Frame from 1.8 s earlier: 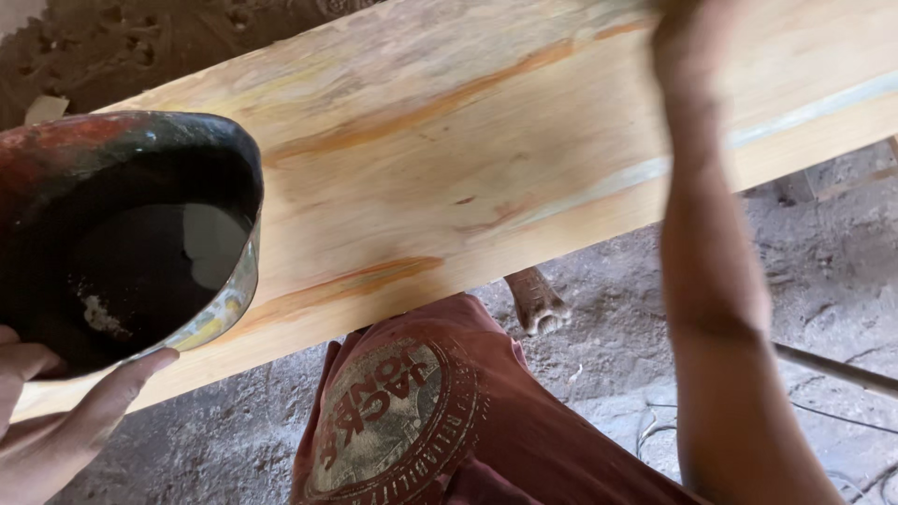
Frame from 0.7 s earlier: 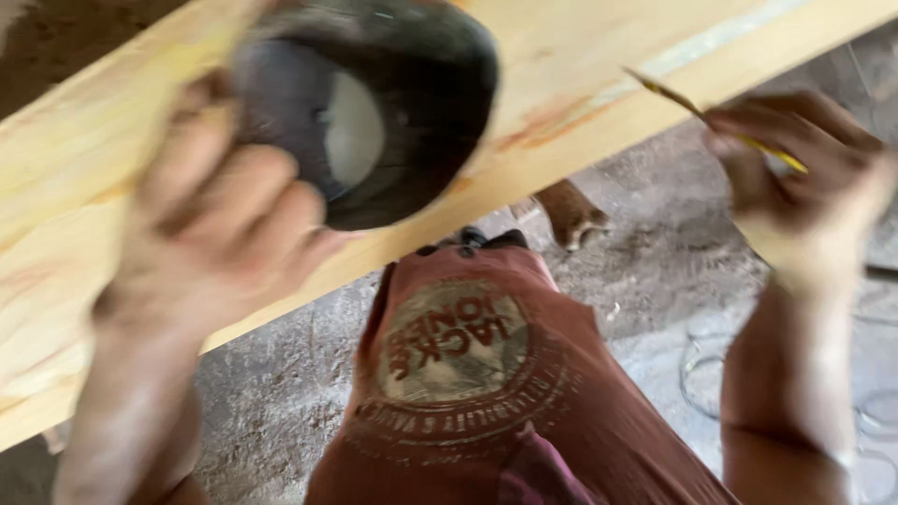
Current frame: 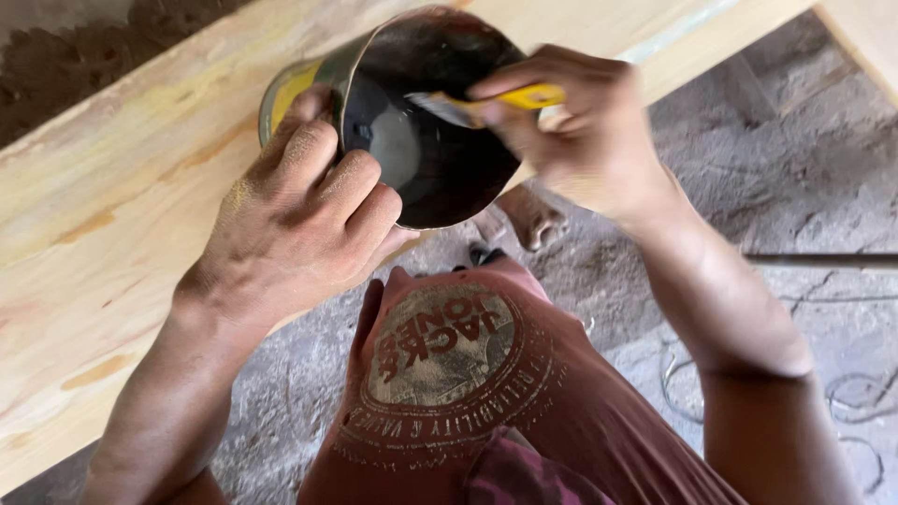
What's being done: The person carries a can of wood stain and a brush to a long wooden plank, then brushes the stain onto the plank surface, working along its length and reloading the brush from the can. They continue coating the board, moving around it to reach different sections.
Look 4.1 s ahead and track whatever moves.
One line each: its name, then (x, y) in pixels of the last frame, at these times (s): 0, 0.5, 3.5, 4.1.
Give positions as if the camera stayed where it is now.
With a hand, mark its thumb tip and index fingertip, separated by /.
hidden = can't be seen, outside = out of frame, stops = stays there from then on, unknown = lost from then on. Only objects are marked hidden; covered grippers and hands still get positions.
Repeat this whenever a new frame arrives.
large green and yellow tin can: (400, 119) (437, 75) (452, 52) (460, 55)
small yellow-handled paintbrush: (487, 104) (685, 64) hidden (596, 161)
left hand: (392, 216)/(348, 218) (431, 191)/(381, 149) (434, 164)/(399, 120) (452, 163)/(405, 135)
right hand: (496, 110)/(493, 98) (698, 58)/(695, 52) outside/(860, 18) (606, 152)/(592, 159)

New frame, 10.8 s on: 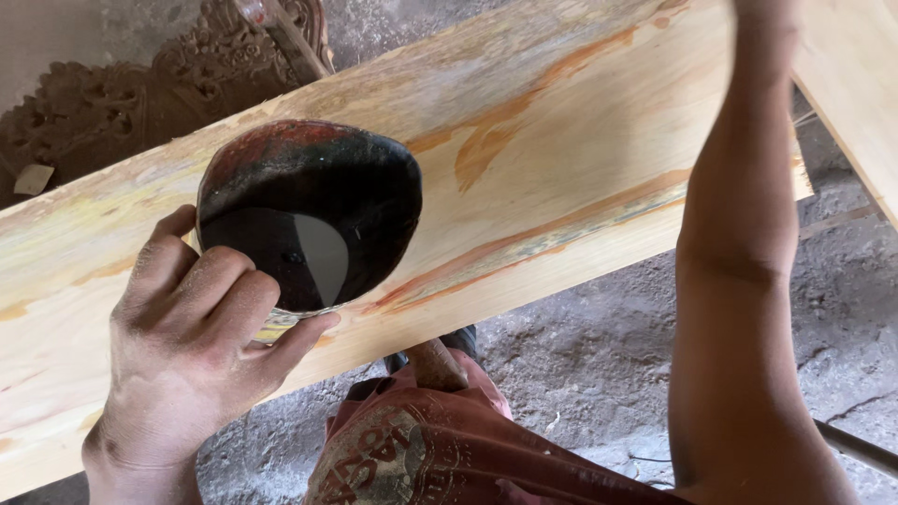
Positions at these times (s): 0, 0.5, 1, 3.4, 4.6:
large green and yellow tin can: (306, 222) (322, 219) (251, 236) outside outside
small yellow-handled paintbrush: hidden hidden (600, 8) (272, 74) outside
left hand: (322, 316)/(262, 313) (331, 309)/(280, 311) (269, 328)/(198, 339) outside outside

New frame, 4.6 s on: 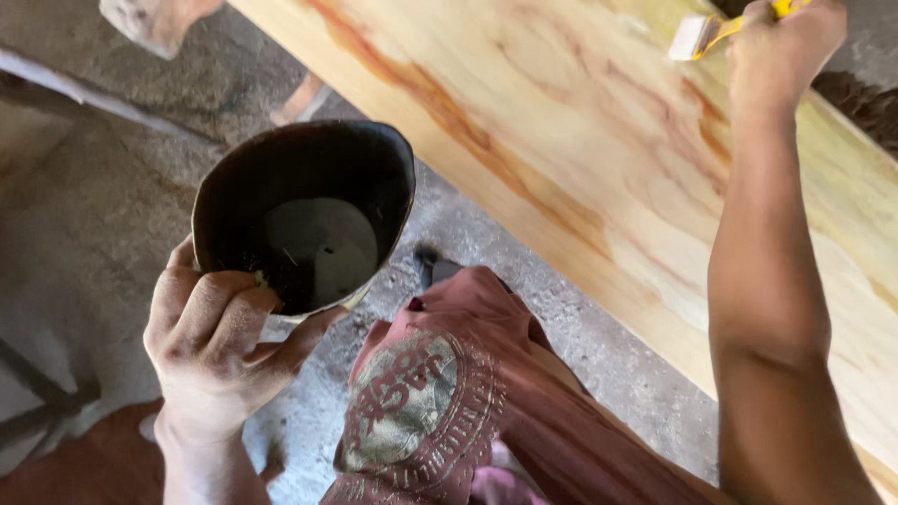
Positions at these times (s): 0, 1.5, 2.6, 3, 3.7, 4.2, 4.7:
large green and yellow tin can: (305, 220) (193, 95) (96, 150) outside outside outside outside
small yellow-handled paintbrush: (732, 25) (721, 68) (578, 100) (457, 38) outside outside outside
left hand: (333, 296)/(272, 293) (212, 206)/(142, 195) (163, 230)/(92, 227) (101, 310)/(19, 338) outside outside outside
right hand: outside (727, 68)/(712, 59) (580, 108)/(578, 91) (452, 38)/(448, 29) (19, 268)/(2, 266) outside outside

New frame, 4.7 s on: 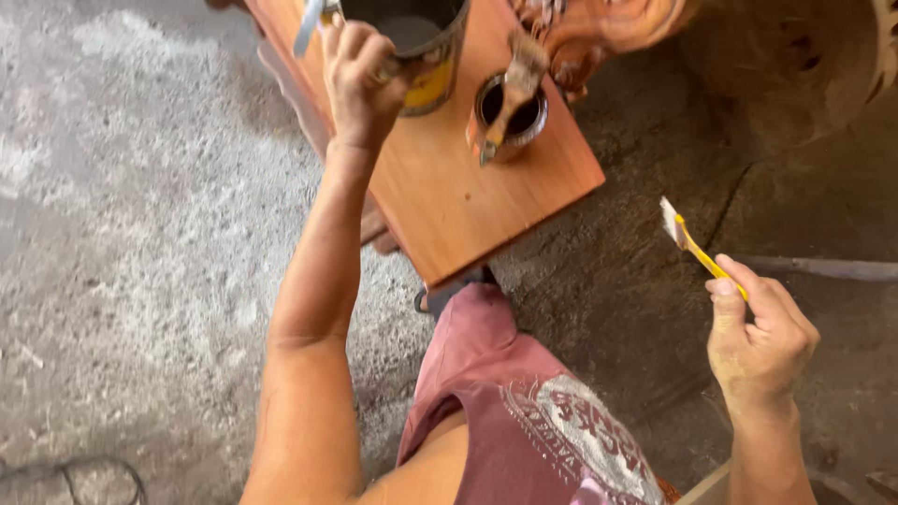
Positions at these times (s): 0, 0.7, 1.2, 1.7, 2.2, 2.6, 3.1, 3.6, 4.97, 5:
large green and yellow tin can: (414, 45) outside (397, 18) (397, 18) (397, 18) (397, 18) (397, 18) hidden hidden hidden
small yellow-handled paintbrush: (700, 254) outside outside outside outside outside outside hidden hidden hidden
small orange-stained can of wood stain: (505, 121) (505, 121) (505, 121) (505, 121) (500, 127) (493, 126) (528, 158) (696, 396) outside outside
wide paintbrush with orange handle and dark tip: (514, 95) (514, 95) (514, 95) (514, 95) (532, 102) (665, 226) (650, 421) outside outside outside
left hand: (426, 65)/(387, 65) (410, 91)/(385, 34) (389, 148)/(357, 120) (462, 187)/(445, 150) (510, 196)/(464, 122) (501, 175)/(459, 113) (503, 196)/(482, 115) (617, 382)/(658, 294) outside outside
right hand: (721, 276)/(724, 264) outside (517, 26)/outside (525, 178)/(501, 150) (538, 134)/(544, 126) (713, 243)/(709, 244) (688, 451)/(675, 440) outside outside outside

